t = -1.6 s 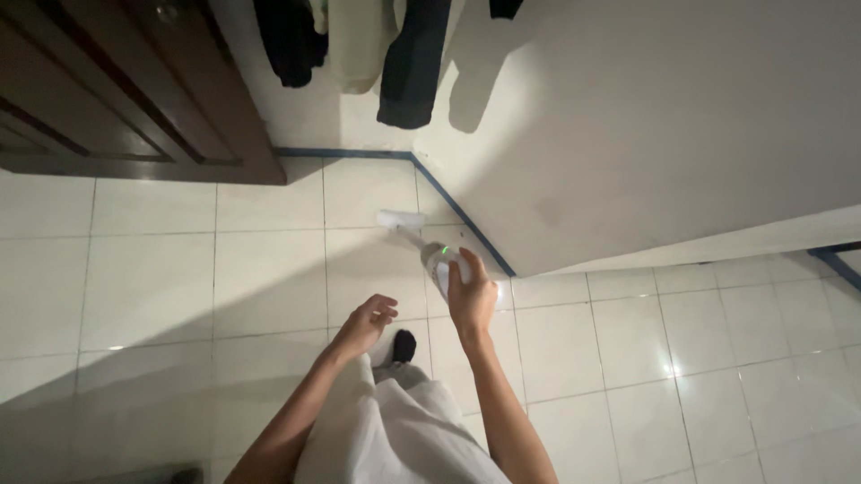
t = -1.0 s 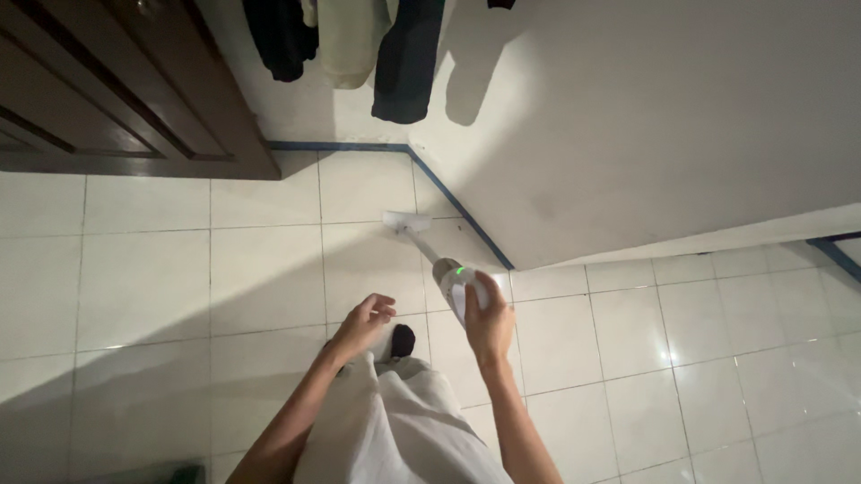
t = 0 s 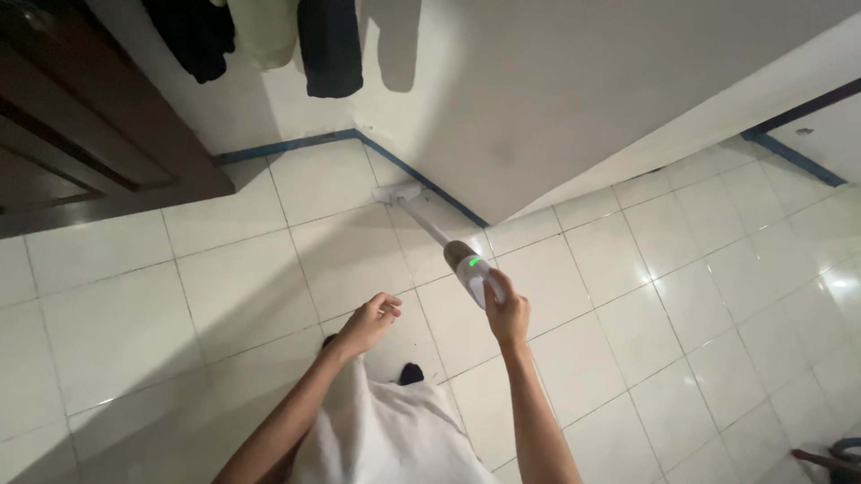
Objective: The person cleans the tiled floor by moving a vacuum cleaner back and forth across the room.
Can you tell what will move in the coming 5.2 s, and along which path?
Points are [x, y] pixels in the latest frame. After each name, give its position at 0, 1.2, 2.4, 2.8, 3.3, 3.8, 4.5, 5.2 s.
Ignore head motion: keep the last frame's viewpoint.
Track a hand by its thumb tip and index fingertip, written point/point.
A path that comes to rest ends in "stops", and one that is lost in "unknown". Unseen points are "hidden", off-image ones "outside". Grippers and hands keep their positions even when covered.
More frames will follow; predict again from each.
white stick vacuum cleaner: [456, 251] [481, 295] [411, 249] [418, 261] [434, 288] [473, 319] [470, 360] [477, 428]
left hand: [391, 310]/[396, 306] [447, 349]/[452, 341] [354, 314]/[364, 307] [362, 317]/[373, 313] [392, 340]/[402, 333] [439, 373]/[445, 366] [435, 431]/[439, 420] outside/[441, 478]
right hand: [487, 283]/[492, 269] [492, 327]/[499, 313] [418, 258]/[436, 254] [417, 285]/[435, 279] [438, 326]/[449, 312] [481, 360]/[489, 343] [497, 399]/[496, 374] [525, 462]/[513, 434]

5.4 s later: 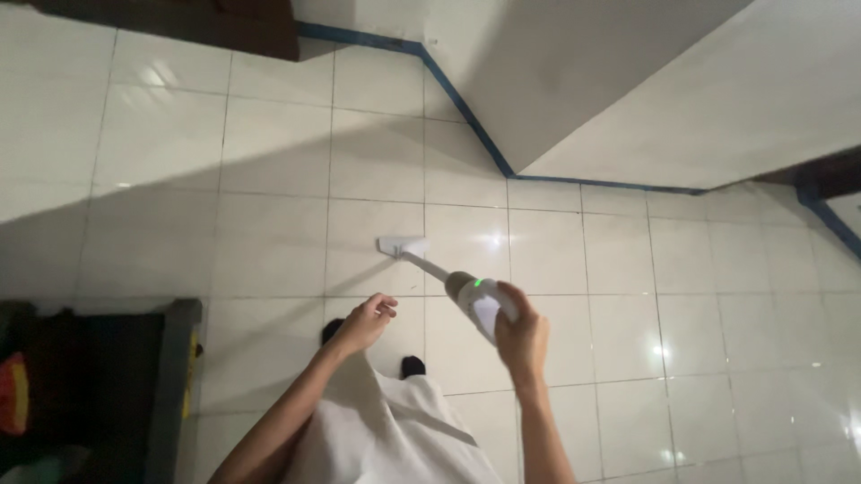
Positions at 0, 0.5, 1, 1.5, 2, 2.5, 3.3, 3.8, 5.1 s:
white stick vacuum cleaner: [457, 284] [488, 318] [434, 284] [450, 314] [442, 324] [380, 288] [393, 310] [427, 328] [398, 351]
left hand: [387, 311]/[393, 305] [428, 336]/[431, 329] [409, 362]/[412, 351] [396, 361]/[401, 350] [378, 367]/[384, 357] [370, 375]/[373, 362] [430, 370]/[426, 360] [438, 397]/[431, 384] [451, 441]/[437, 432]
right hand: [506, 315]/[499, 285] [537, 350]/[524, 321] [448, 331]/[455, 330] [496, 339]/[499, 340] [490, 350]/[496, 341] [410, 331]/[419, 333] [437, 326]/[440, 325] [475, 322]/[482, 317] [431, 315]/[436, 296]

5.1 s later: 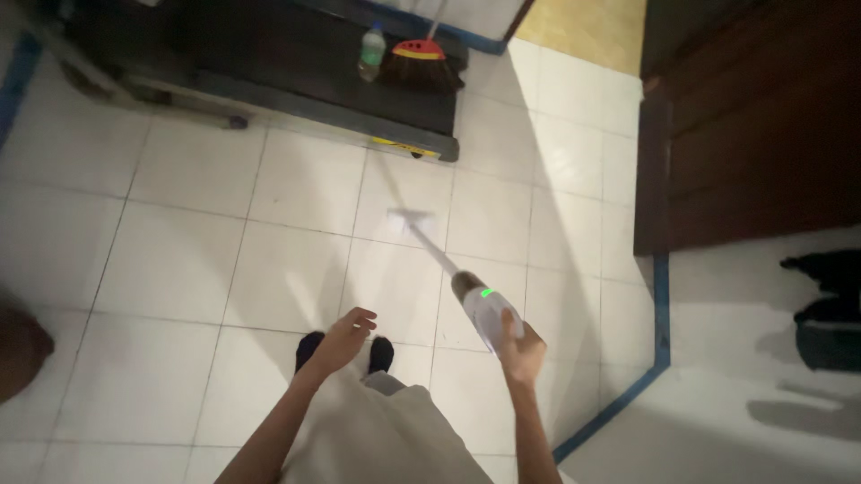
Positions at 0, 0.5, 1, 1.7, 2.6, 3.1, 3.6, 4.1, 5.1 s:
white stick vacuum cleaner: [464, 284] [457, 290] [397, 237] [363, 231] [346, 246] [315, 210] [303, 208] [300, 236] [283, 201]
left hand: [363, 330]/[372, 318] [380, 325]/[385, 313] [344, 323]/[349, 309] [291, 296]/[300, 288] [280, 291]/[289, 277] [273, 286]/[282, 277] [268, 287]/[276, 276] [263, 290]/[272, 282] [290, 276]/[295, 269]
right hand: [504, 314]/[508, 326] [505, 308]/[507, 322] [412, 272]/[410, 295] [370, 283]/[376, 292] [386, 276]/[398, 268] [329, 265]/[342, 265] [329, 254]/[342, 250] [340, 259]/[353, 255] [317, 227]/[321, 204]

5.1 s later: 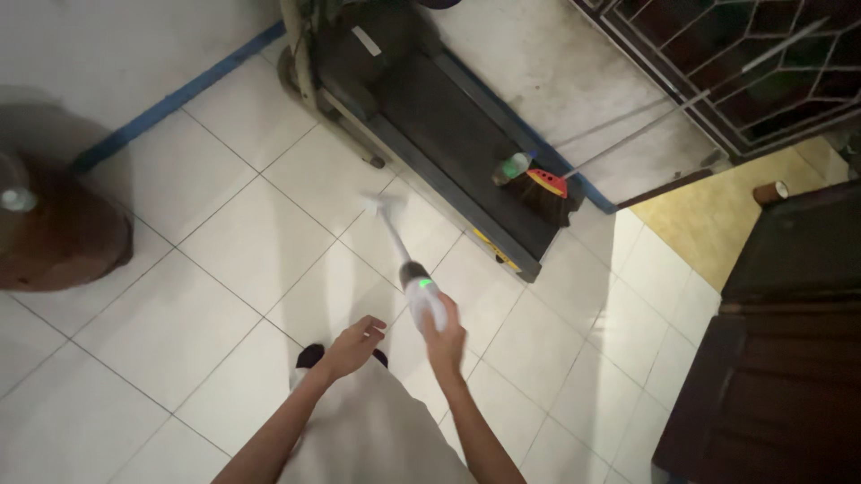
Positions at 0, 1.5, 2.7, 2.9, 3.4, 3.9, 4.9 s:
white stick vacuum cleaner: [413, 274] [379, 177] [366, 125] [332, 124] [317, 94] [284, 68] [325, 98]
left hand: [376, 334]/[381, 327] [355, 263]/[359, 256] [353, 205]/[354, 197] [349, 206]/[348, 201] [324, 184]/[324, 176] [268, 151]/[273, 146] [279, 173]/[283, 164]
right hand: [428, 311]/[441, 292] [419, 211]/[413, 186] [409, 130]/[397, 111] [375, 148]/[362, 129] [356, 107]/[352, 90] [314, 71]/[317, 62] [375, 110]/[361, 91]

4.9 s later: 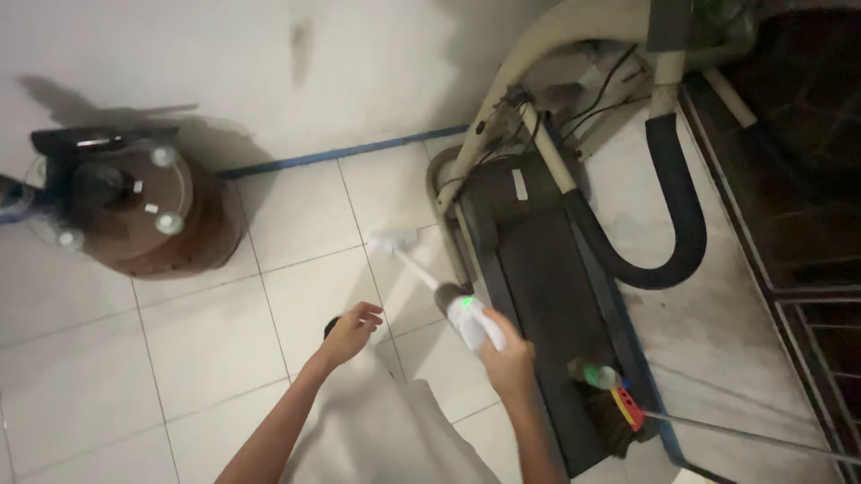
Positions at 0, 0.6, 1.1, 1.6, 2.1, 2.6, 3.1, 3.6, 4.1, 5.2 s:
white stick vacuum cleaner: [449, 297] [450, 359] [378, 314] [329, 285] [318, 311] [309, 313] [274, 285] [285, 327] [284, 401] outside
left hand: [370, 324]/[379, 311] [405, 368]/[408, 355] [373, 384]/[375, 373] [314, 388]/[320, 375] [276, 397]/[285, 381] [256, 398]/[263, 383] [274, 395]/[278, 380] [309, 383]/[316, 370] [279, 442]/[289, 425] outside
right hand: [490, 336]/[487, 311] [504, 379]/[493, 355] [417, 341]/[409, 318] [359, 324]/[358, 299] [369, 338]/[362, 312] [363, 326]/[351, 299] [318, 311]/[308, 285] [331, 365]/[313, 339] [324, 448]/[315, 418] outside

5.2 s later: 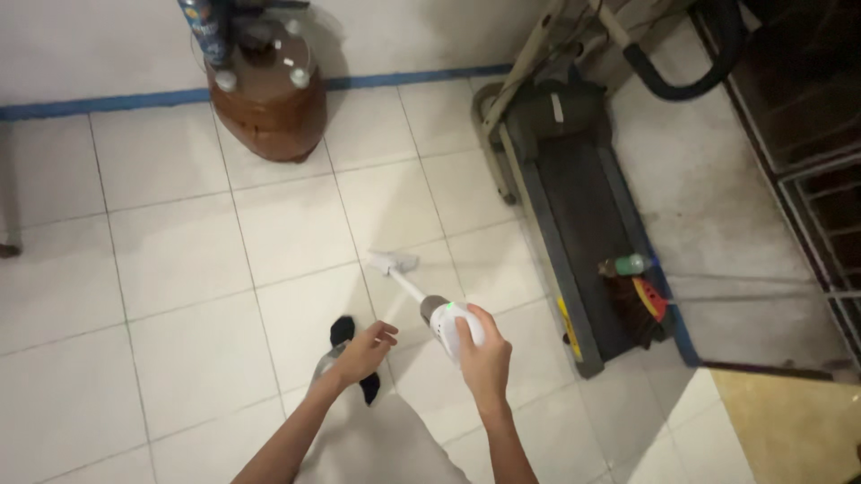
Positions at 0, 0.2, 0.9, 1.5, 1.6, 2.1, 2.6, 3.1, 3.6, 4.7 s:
white stick vacuum cleaner: [435, 309] [434, 319] [410, 351] [354, 414] [369, 395] [359, 449] [379, 436] [447, 328] [441, 356] [373, 472]
left hand: [387, 342]/[393, 332] [386, 372]/[394, 360] [309, 376]/[321, 368] [287, 401]/[304, 393] [285, 403]/[303, 396] [290, 423]/[309, 417] [304, 418]/[315, 415] [345, 375]/[355, 369] [365, 368]/[375, 365] [283, 412]/[296, 410]
right hand: [459, 319]/[469, 305] [455, 348]/[464, 333] [422, 381]/[436, 375] [357, 452]/[376, 441] [366, 438]/[384, 428] outside/[388, 483] outside/[407, 465] [445, 367]/[462, 354] [445, 401]/[462, 381] outside

